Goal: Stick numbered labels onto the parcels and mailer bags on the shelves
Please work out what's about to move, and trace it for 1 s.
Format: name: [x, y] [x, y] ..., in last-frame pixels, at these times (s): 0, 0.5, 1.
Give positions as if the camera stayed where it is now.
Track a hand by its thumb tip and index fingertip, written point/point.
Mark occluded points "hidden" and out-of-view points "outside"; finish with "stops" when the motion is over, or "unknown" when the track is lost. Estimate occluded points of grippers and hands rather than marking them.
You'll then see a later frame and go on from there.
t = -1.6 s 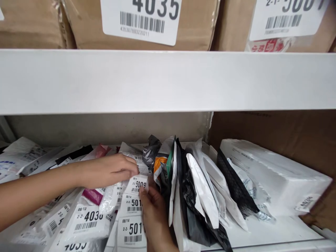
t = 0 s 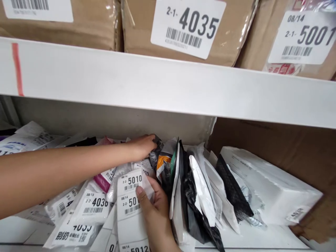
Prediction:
strip of numbered labels: [132, 211] [135, 209] [137, 204]
white label 5010: [131, 182] [141, 181] [141, 182]
white label 5011: [130, 204] [137, 203] [136, 203]
right hand: [138, 186]/[140, 179] [148, 187]/[145, 185] [149, 186]/[150, 180]

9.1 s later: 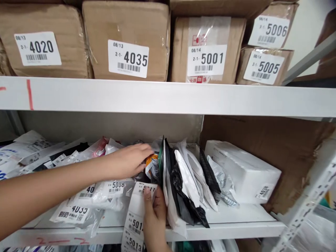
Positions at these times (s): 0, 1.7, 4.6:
strip of numbered labels: [138, 218] [150, 191] [137, 204]
white label 5011: [146, 190] [155, 185] hidden
white label 5012: [135, 225] hidden [140, 199]
orange and gray mailer: [152, 162] [150, 164] [140, 170]
green mailer: [160, 158] [160, 158] [152, 156]
left hand: [144, 165]/[153, 161] [142, 170]/[150, 166] [147, 159]/[150, 157]
right hand: [146, 188]/[143, 184] [161, 182]/[160, 172] [144, 179]/[139, 177]

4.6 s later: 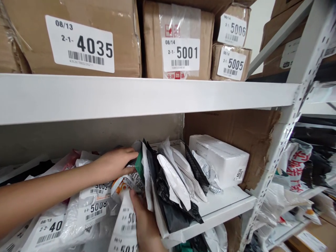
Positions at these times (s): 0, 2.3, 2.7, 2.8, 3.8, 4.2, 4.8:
strip of numbered labels: [125, 225] [139, 205] [139, 207] [134, 212] [131, 227] [124, 225] [127, 224]
white label 5012: [128, 218] [140, 193] [137, 195] [136, 196] [138, 194] [133, 190] [137, 177]
white label 5015: hidden hidden hidden hidden outside outside [125, 251]
green mailer: [138, 162] [141, 149] [141, 149] [141, 151] [142, 157] [140, 157] [141, 154]
left hand: [131, 167]/[135, 165] [148, 173]/[137, 177] [146, 175]/[135, 177] [145, 177]/[134, 178] [137, 192]/[137, 193] [142, 186]/[139, 183] [145, 174]/[139, 173]
right hand: [131, 193]/[125, 192] [137, 219]/[153, 192] unknown

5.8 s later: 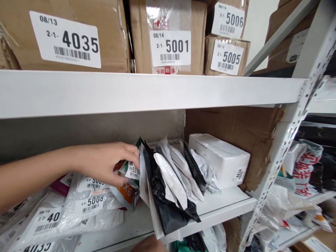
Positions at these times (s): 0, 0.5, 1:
green mailer: [134, 165] [136, 156] [138, 144]
flat white mailer: [144, 181] [144, 181] [141, 189]
left hand: [123, 175]/[133, 174] [130, 171]/[127, 178] [137, 180]/[143, 184]

